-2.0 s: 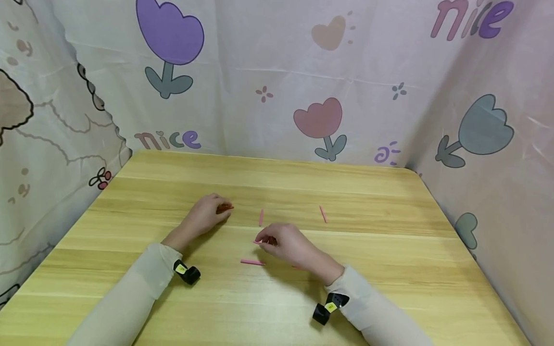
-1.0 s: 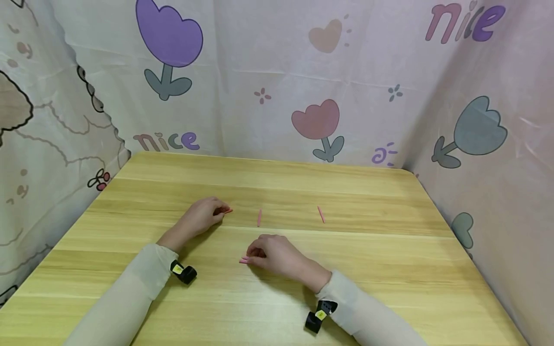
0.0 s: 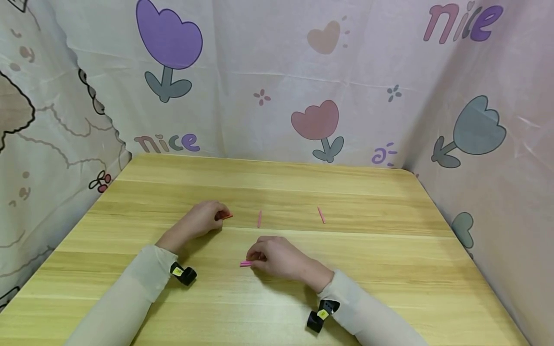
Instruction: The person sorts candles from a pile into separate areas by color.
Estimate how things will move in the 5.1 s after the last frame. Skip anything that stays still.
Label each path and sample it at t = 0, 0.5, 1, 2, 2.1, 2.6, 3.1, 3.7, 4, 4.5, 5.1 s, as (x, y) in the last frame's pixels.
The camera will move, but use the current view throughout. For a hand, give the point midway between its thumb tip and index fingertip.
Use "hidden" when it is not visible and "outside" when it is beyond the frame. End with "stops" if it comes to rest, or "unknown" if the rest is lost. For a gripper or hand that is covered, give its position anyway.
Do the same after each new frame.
red candle: (225, 217) (226, 217) (229, 214) (244, 218) (245, 219) (252, 222) (264, 227) (279, 234) (288, 241) (299, 248) (305, 254)
left hand: (217, 221) (217, 220) (224, 218) (237, 222) (239, 222) (246, 226) (260, 232) (275, 238) (284, 246) (296, 253) (301, 260)
right hand: (242, 265) (244, 267) (246, 260) (283, 220) (286, 217) (304, 209) (315, 208) (314, 211) (315, 212) stops

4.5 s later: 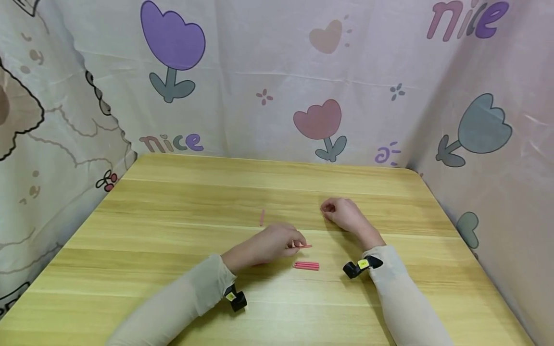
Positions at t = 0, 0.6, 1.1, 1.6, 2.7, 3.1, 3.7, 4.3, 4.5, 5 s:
red candle: (300, 247) (306, 253) (308, 257) (311, 262) (306, 260) (306, 260) (306, 260) (306, 260) (306, 260) hidden
pink candle: (324, 211) (323, 213) (324, 215) (322, 214) (319, 215) (315, 216) (305, 219) (284, 232) (278, 236) (263, 248)
left hand: (297, 252) (302, 258) (303, 260) (304, 263) (293, 246) (282, 237) (269, 225) (261, 219) stops
right hand: (318, 212) (317, 216) (318, 218) (316, 217) (311, 218) (306, 219) (295, 223) (276, 235) (269, 239) (254, 252)

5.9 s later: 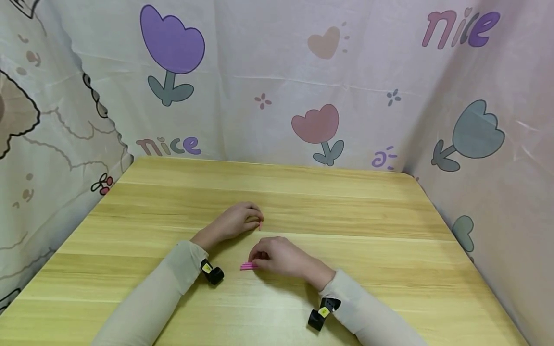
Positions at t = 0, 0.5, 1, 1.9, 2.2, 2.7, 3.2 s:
pink candle: (260, 223) (260, 227) (262, 228) (261, 228) (261, 229) (257, 234) (256, 243)
left hand: (255, 224) (255, 227) (254, 228) (250, 231) (252, 230) (250, 236) (249, 247)
right hand: (244, 265) (244, 270) (244, 270) (244, 269) (246, 267) (263, 259) (280, 257)

